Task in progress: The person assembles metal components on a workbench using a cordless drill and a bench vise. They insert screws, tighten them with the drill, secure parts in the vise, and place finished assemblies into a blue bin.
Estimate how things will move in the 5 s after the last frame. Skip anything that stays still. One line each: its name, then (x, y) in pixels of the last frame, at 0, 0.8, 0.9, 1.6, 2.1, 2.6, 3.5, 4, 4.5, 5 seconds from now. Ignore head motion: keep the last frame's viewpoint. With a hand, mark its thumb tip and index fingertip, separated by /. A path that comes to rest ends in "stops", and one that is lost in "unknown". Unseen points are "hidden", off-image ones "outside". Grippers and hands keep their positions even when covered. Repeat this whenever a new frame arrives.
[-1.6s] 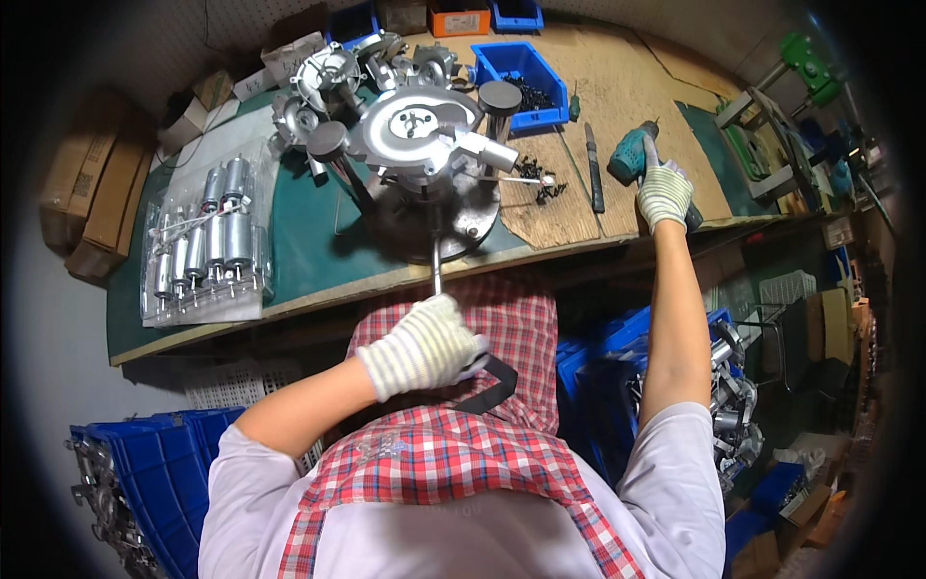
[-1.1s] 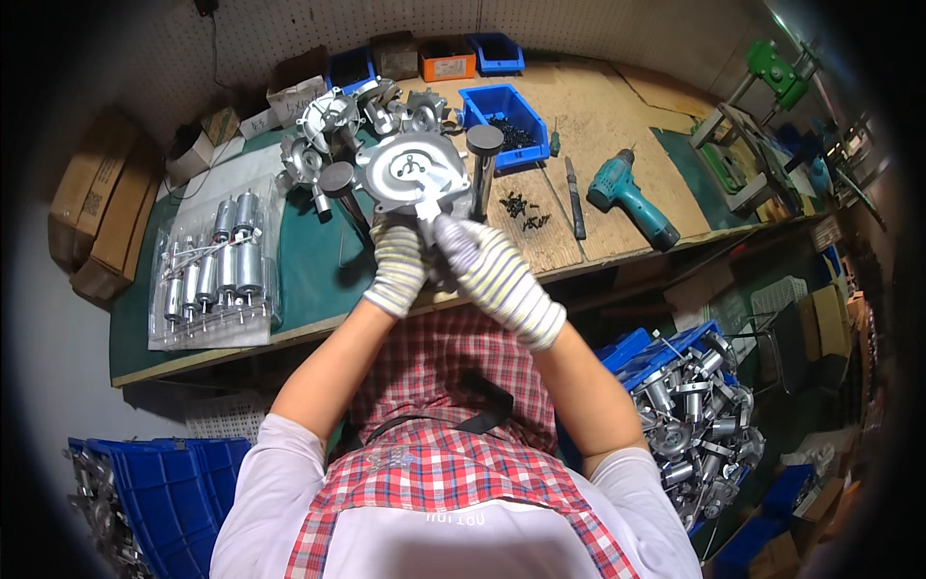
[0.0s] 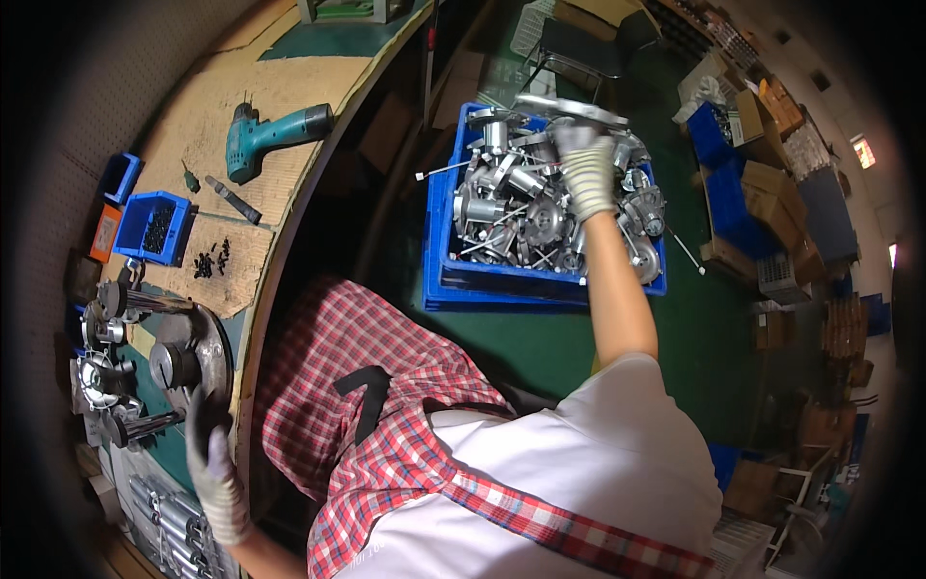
silver cylindrical motor: (146, 514) (146, 514) (146, 514) (131, 532) (183, 488) (270, 331) (281, 429) (300, 466) (298, 445) hidden
round silver pump housing: (100, 379) (100, 379) (100, 379) (100, 379) (100, 379) (99, 357) (297, 450) (325, 463) (311, 469) (309, 411)
left hand: (217, 428)/(204, 388) (176, 552)/(166, 558) (158, 536)/(146, 543) (123, 515)/(121, 540) (159, 537)/(134, 506) (98, 360)/(68, 366) (311, 441)/(249, 440) (328, 472)/(261, 440) (261, 499)/(236, 481) (332, 440)/(306, 424)
right hand: (553, 135)/(575, 148) (594, 100)/(604, 90) (547, 81)/(555, 64) (368, 189)/(366, 164) (242, 522)/(166, 446) (269, 376)/(258, 319) (287, 457)/(246, 407) (313, 470)/(283, 452) (294, 466)/(282, 433) (279, 403)/(278, 422)

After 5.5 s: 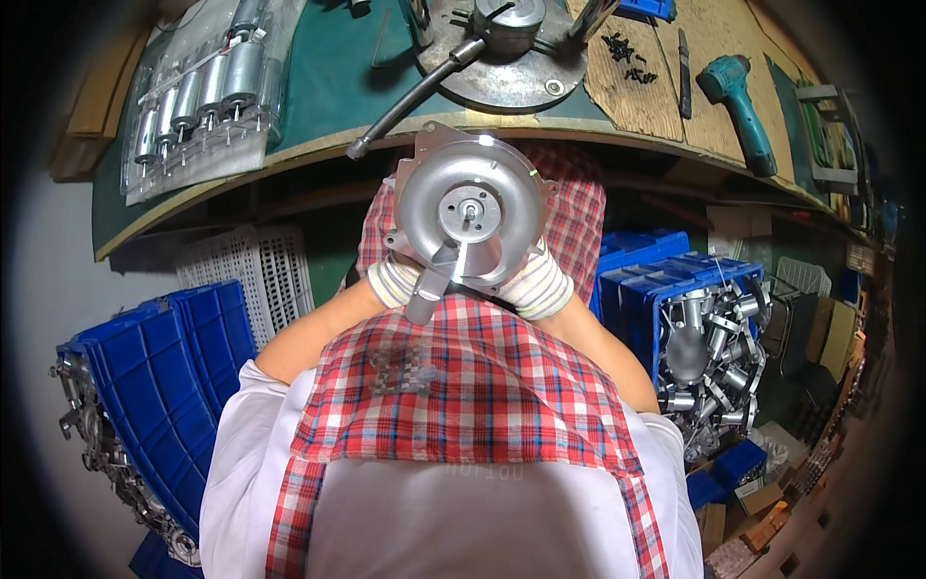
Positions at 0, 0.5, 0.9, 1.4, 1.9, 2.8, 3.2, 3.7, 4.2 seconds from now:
round silver pump housing: (470, 211) (389, 156) (318, 115) (446, 166) (473, 182) (453, 174) (457, 168) (454, 177) (447, 165)
left hand: (462, 238)/(466, 199) (383, 160)/(396, 133) (328, 134)/(347, 103) (409, 163)/(428, 131) (457, 193)/(475, 154) (436, 169)/(439, 137) (463, 188)/(448, 140) (434, 167)/(446, 147) (425, 172)/(413, 127)
right hand: (511, 183)/(462, 184) (499, 182)/(469, 192) (661, 97)/(666, 92) (661, 79)/(669, 82) (512, 166)/(520, 147) (645, 57)/(656, 51) (477, 181)/(476, 162) (536, 123)/(547, 119) (631, 79)/(643, 76)

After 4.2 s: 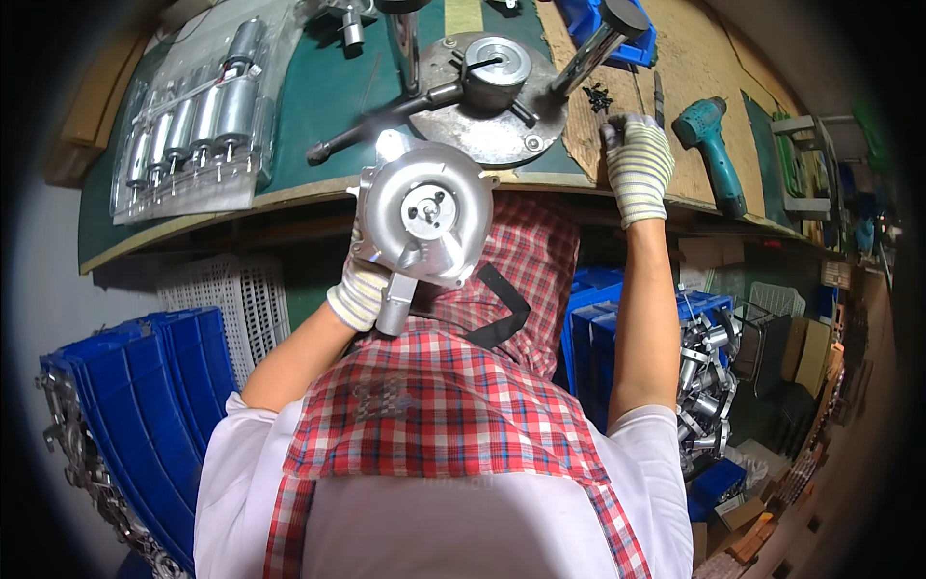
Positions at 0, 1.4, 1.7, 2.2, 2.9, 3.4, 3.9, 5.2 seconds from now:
teal cordless drill: (709, 148) (708, 135) (757, 195) (533, 317) (520, 317) (521, 306) (508, 315) (507, 324)
round silver pump housing: (427, 213) (377, 256) (354, 259) (367, 263) (379, 270) (380, 269) (379, 265) (380, 259)
left hand: (406, 221)/(395, 174) (353, 231)/(366, 230) (321, 229)/(352, 228) (358, 244)/(365, 235) (383, 280)/(366, 250) (378, 266)/(364, 247) (377, 266)/(365, 243) (372, 263)/(366, 239)
right hand: (606, 126)/(618, 123) (707, 157)/(728, 132) (729, 199)/(720, 187) (525, 363)/(502, 345) (523, 351)/(506, 334) (515, 352)/(498, 331) (513, 359)/(495, 336) (521, 353)/(501, 332)

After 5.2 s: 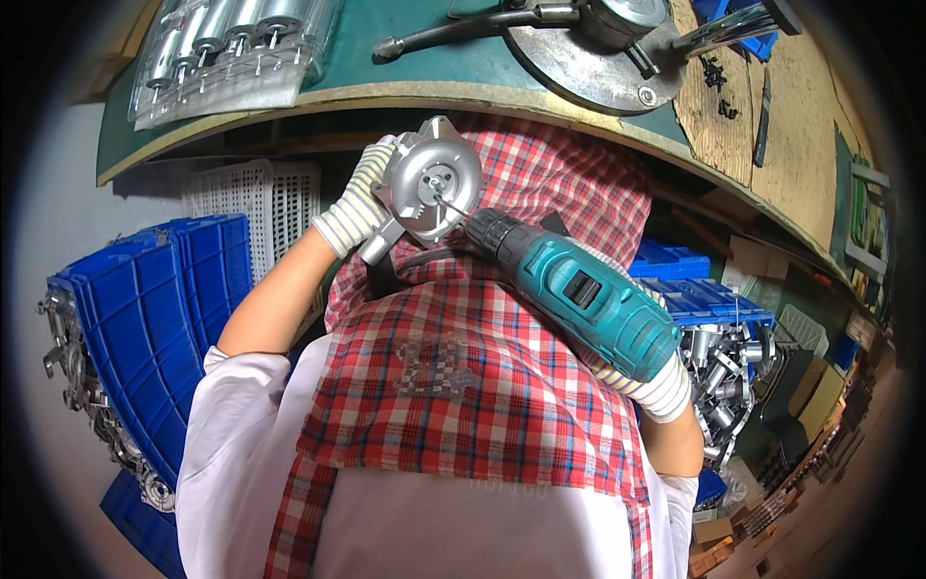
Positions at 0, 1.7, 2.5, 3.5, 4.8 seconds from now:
teal cordless drill: (579, 292) (826, 222) (831, 201) (831, 201) (804, 166)
round silver pump housing: (435, 184) outside outside outside outside
metal vise lever handle: (453, 29) hidden hidden (532, 94) (723, 124)
left hand: (426, 186)/(423, 160) outside outside (629, 13)/outside (600, 45)/outside
right hand: (585, 328)/(566, 297) (806, 228)/(848, 227) (446, 161)/(449, 109) (435, 155)/(439, 151) (798, 156)/(821, 162)

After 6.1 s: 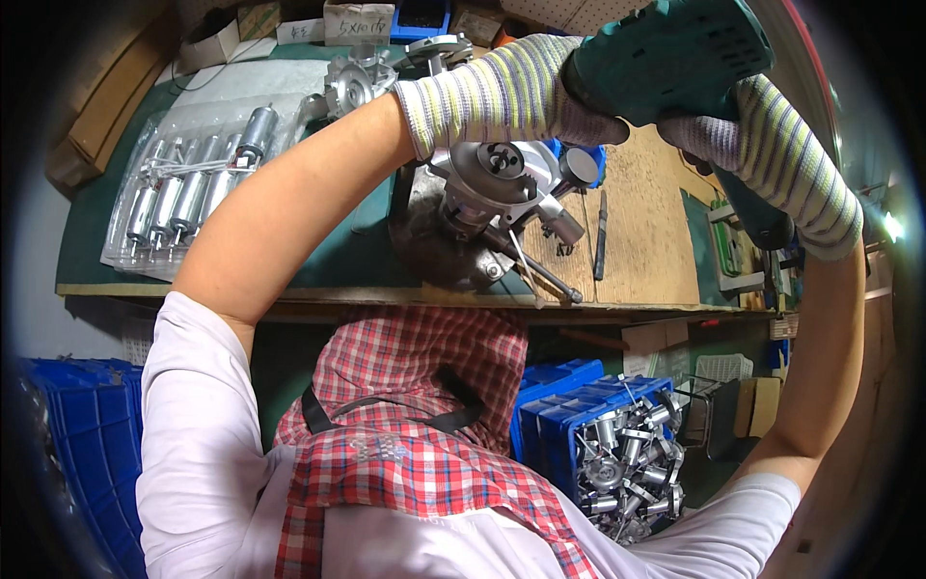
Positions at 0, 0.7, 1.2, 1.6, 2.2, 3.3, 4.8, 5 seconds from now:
teal cordless drill: (680, 72) (610, 56) (608, 54) (582, 40) (607, 63) (631, 84) (602, 85) (640, 100)
left hand: (622, 148)/(615, 94) (609, 115)/(605, 59) (598, 95)/(592, 47) (629, 64)/(606, 28) (623, 101)/(630, 52) (627, 128)/(639, 88) (604, 131)/(615, 82) (603, 133)/(612, 85)
right hand: (679, 137)/(673, 80) (661, 59)/(689, 13) (630, 15)/(644, 17) (589, 15)/outside (627, 40)/outside (641, 38)/outside (632, 23)/outside (633, 15)/outside

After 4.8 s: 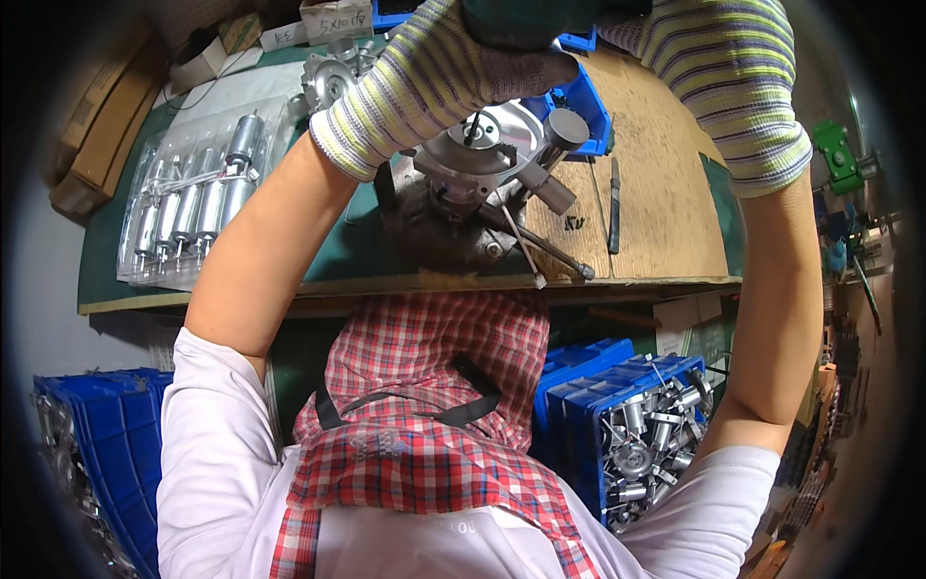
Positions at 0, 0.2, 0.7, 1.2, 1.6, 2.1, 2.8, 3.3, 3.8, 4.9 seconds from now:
teal cordless drill: (547, 20) (594, 28) (559, 19) (696, 121) (728, 158) (653, 199) (658, 205) stops
silver cylindrical motor: (453, 206) (453, 206) (453, 206) (453, 206) (453, 206) (453, 206) (453, 206) hidden hidden (625, 357)
round silver pump housing: (480, 140) (480, 140) (480, 140) (480, 140) (480, 140) (480, 140) (480, 140) (474, 142) (451, 118) (675, 364)
metal vise lever handle: (551, 250) (551, 250) (551, 250) (551, 250) (530, 244) (511, 239) (413, 266) (354, 244) stops
left hand: (574, 78)/(582, 25) (576, 82)/(581, 29) (585, 81)/(573, 31) (675, 40)/outside (602, 297)/(643, 284) (585, 302)/(581, 285) (438, 360)/(404, 350) (436, 206)/(415, 174) (467, 161)/(476, 152) (543, 400)/(561, 331)
right hand: outside outside outside outside (696, 179)/(724, 154) (650, 210)/(663, 177) (624, 209)/(648, 182) (467, 231)/(491, 208) (450, 313)/(447, 274) (639, 364)/(660, 338)

